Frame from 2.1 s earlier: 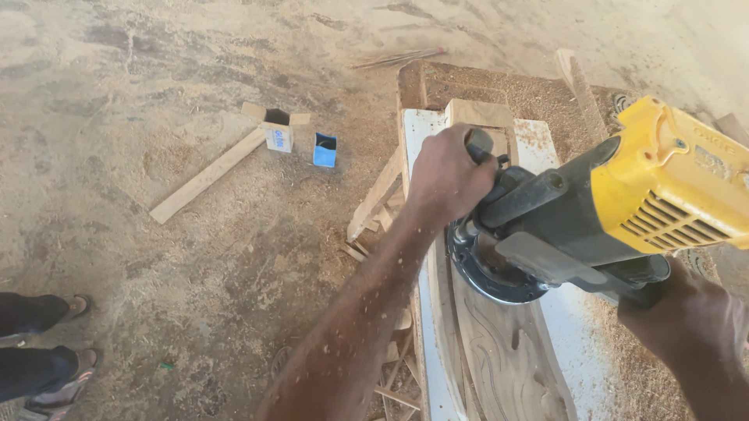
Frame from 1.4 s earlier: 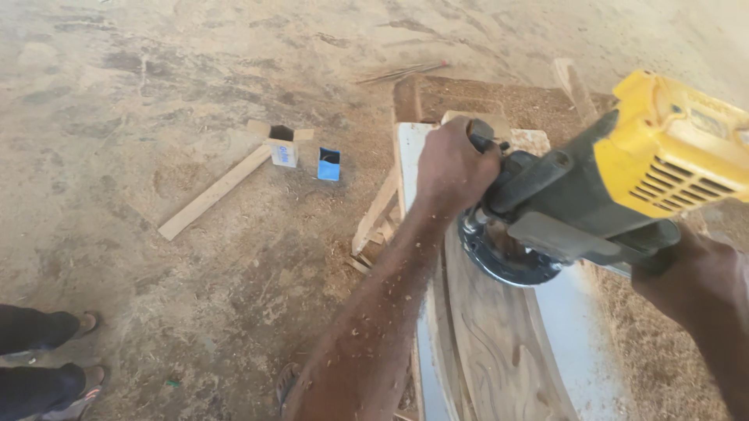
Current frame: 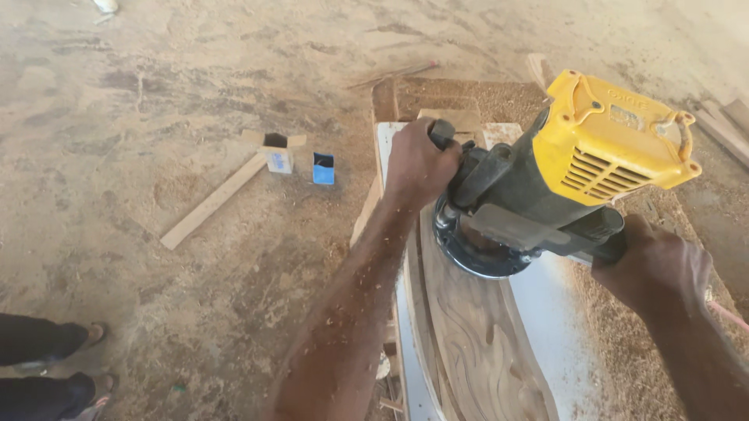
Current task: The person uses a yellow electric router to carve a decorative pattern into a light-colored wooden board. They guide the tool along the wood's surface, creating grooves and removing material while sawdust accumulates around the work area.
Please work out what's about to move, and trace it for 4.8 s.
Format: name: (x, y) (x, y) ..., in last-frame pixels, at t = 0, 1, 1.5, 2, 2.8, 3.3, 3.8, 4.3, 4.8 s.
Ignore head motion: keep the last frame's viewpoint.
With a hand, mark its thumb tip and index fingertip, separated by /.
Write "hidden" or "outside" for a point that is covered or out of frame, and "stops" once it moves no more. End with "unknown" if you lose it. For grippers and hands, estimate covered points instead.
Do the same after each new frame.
yellow and black electric router: (548, 181) (540, 155) (540, 155) (539, 154) (538, 163) (542, 169) (544, 176) (545, 183) (546, 190)
left hand: (455, 145)/(445, 144) (445, 126)/(434, 124) (444, 125)/(434, 128) (440, 125)/(429, 124) (443, 131)/(432, 129) (447, 136)/(435, 136) (445, 142)/(434, 140) (445, 149)/(435, 147) (443, 154)/(432, 153)
right hand: (605, 247)/(626, 249) (587, 213)/(612, 202) (593, 213)/(617, 206) (591, 201)/(608, 195) (590, 221)/(607, 204) (596, 228)/(610, 210) (594, 235)/(611, 211) (598, 231)/(615, 224) (605, 240)/(620, 234)

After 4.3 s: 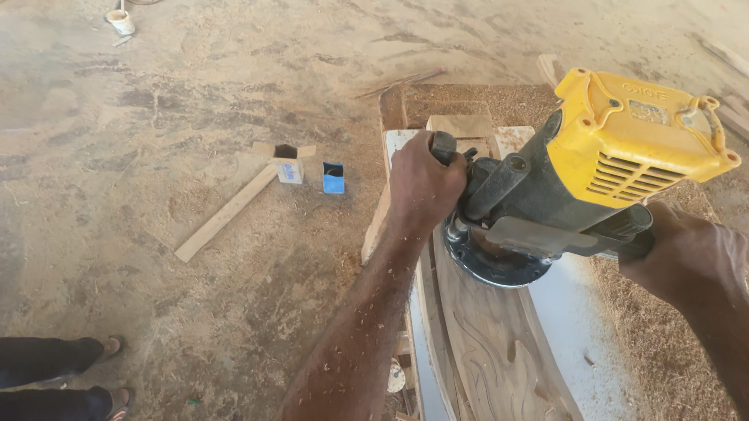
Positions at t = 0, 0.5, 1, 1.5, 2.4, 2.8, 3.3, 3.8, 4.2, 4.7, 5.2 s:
yellow and black electric router: (565, 187) (567, 195) (567, 201) (566, 206) (558, 213) (554, 216) (551, 220) (554, 220) (559, 190) (559, 172) (546, 172)
left hand: (457, 154)/(446, 153) (456, 160)/(443, 159) (453, 167)/(440, 165) (449, 173)/(437, 165) (441, 180)/(432, 172) (440, 182)/(430, 177) (439, 185)/(429, 185) (448, 184)/(439, 177) (456, 154)/(447, 150) (462, 136)/(453, 136) (459, 132)/(453, 135)
right hand: (625, 237)/(644, 229) (633, 247)/(650, 240) (632, 250)/(651, 246) (628, 260)/(644, 244) (623, 268)/(642, 249) (614, 263)/(632, 244) (625, 268)/(629, 246) (631, 271)/(644, 269) (621, 253)/(644, 253) (621, 235)/(642, 226) (609, 234)/(627, 225)

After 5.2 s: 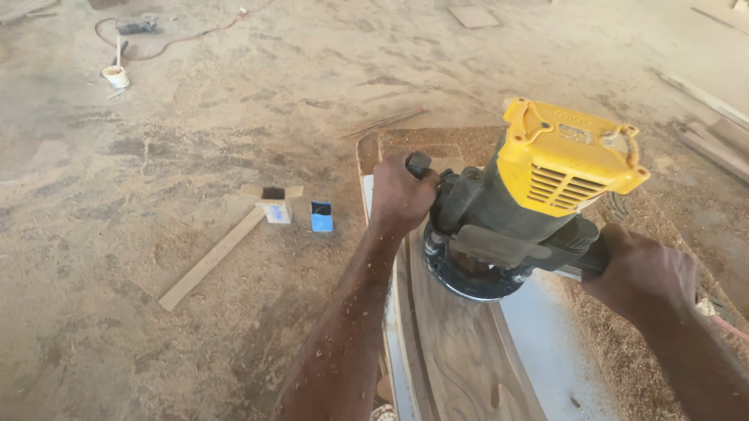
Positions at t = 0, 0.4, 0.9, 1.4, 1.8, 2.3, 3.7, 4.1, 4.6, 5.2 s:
yellow and black electric router: (518, 206) (513, 199) (511, 194) (513, 194) (517, 194) (524, 191) (552, 205) (551, 207) (548, 217) (543, 209)
left hand: (430, 172)/(425, 175) (431, 167)/(422, 172) (430, 163)/(421, 167) (434, 164)/(426, 164) (433, 163)/(426, 165) (437, 162)/(429, 166) (460, 157)/(454, 160) (465, 159)/(458, 163) (472, 161)/(466, 153) (458, 163)/(450, 164)
right hand: (588, 264)/(605, 254) (582, 261)/(599, 250) (583, 266)/(598, 251) (580, 255)/(597, 243) (588, 261)/(605, 248) (593, 265)/(611, 252) (613, 310)/(644, 302) (609, 322)/(638, 310) (599, 338)/(639, 319) (604, 312)/(640, 311)

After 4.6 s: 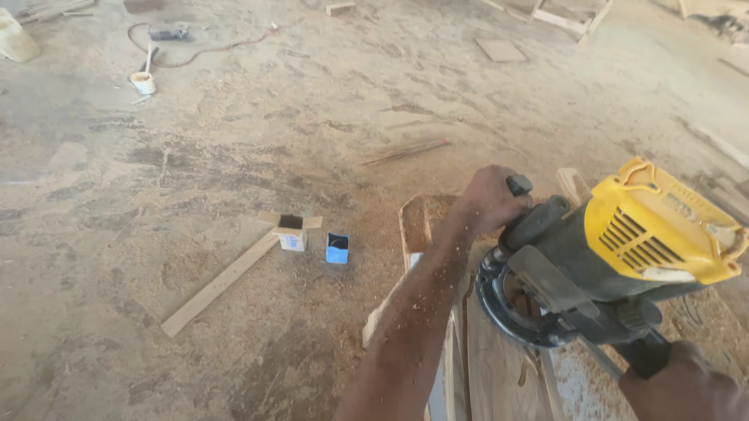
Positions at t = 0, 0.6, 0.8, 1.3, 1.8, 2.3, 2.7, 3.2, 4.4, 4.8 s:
yellow and black electric router: (589, 255) (585, 247) (581, 246) (566, 248) (558, 255) (556, 273) (561, 291) (568, 303) (580, 294) (553, 271)
left hand: (528, 200)/(520, 192) (515, 201)/(506, 200) (512, 201)/(505, 192) (495, 209)/(485, 208) (478, 213)/(471, 202) (467, 228)/(459, 221) (470, 243)/(461, 239) (478, 254)/(467, 247) (494, 248)/(485, 245) (474, 230)/(465, 220)
right hand: (627, 370)/(665, 356) (632, 346)/(667, 348) (636, 337)/(665, 346) (630, 321)/(645, 313) (625, 331)/(642, 316) (628, 338)/(636, 324) (638, 356)/(645, 336) (644, 366)/(652, 348) (652, 363)/(674, 362) (636, 355)/(652, 334)

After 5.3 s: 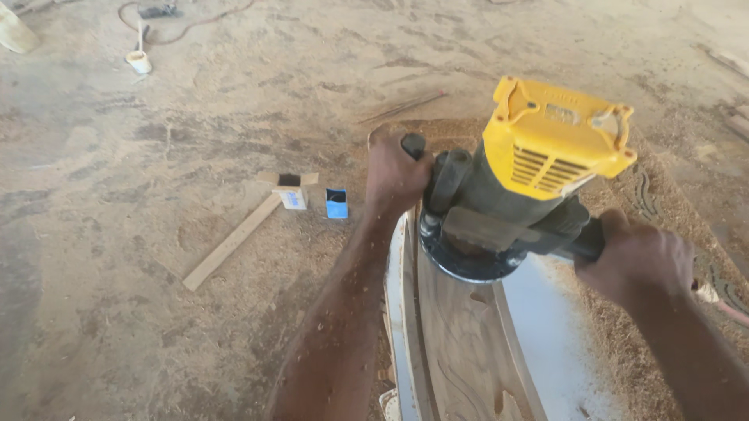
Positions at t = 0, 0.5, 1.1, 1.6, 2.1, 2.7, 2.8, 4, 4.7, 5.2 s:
yellow and black electric router: (507, 187) (507, 162) (507, 166) (510, 180) (514, 193) (516, 204) (517, 202) (518, 193) (521, 203) (521, 211)
left hand: (427, 152)/(417, 155) (427, 130)/(418, 135) (420, 137)/(414, 133) (423, 151)/(412, 151) (421, 161)/(413, 157) (421, 173)/(412, 168) (423, 171)/(412, 168) (426, 162)/(416, 159) (425, 171)/(415, 170) (422, 176)/(413, 169)
right hand: (585, 240)/(607, 240) (578, 220)/(597, 211) (578, 223)/(600, 218) (582, 238)/(606, 231) (585, 247)/(609, 242) (593, 270)/(613, 253) (593, 269)/(616, 255) (591, 256)/(615, 248) (592, 269)/(620, 259) (596, 279)/(621, 270)

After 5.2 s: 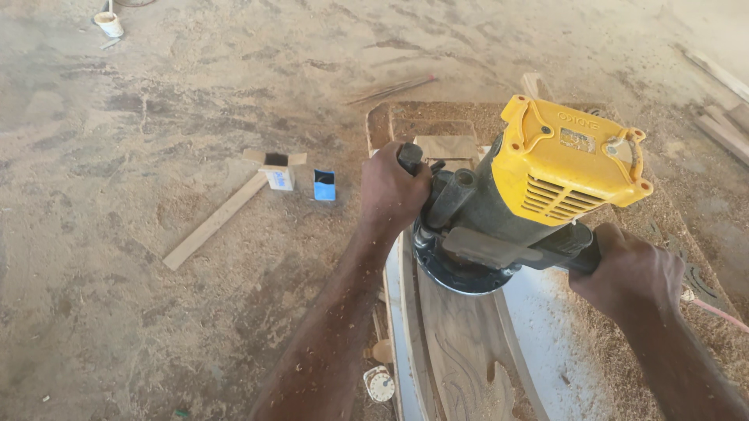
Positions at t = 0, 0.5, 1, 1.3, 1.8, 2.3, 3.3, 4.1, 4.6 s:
yellow and black electric router: (513, 200) (512, 201) (522, 182) (513, 162) (513, 136) (513, 140) (509, 153) (512, 147) (515, 171)
left hand: (422, 163)/(412, 156) (422, 166)/(410, 161) (433, 148)/(422, 143) (430, 129)/(420, 129) (430, 109)/(421, 109) (433, 107)/(423, 109) (422, 114)/(413, 111) (426, 113)/(419, 115) (432, 130)/(424, 128)
right hand: (577, 264)/(600, 256) (576, 271)/(597, 258) (580, 238)/(605, 227) (578, 212)/(593, 213) (571, 193)/(588, 189) (572, 198)/(589, 193) (569, 217)/(588, 198) (574, 203)/(586, 202) (579, 230)/(597, 219)

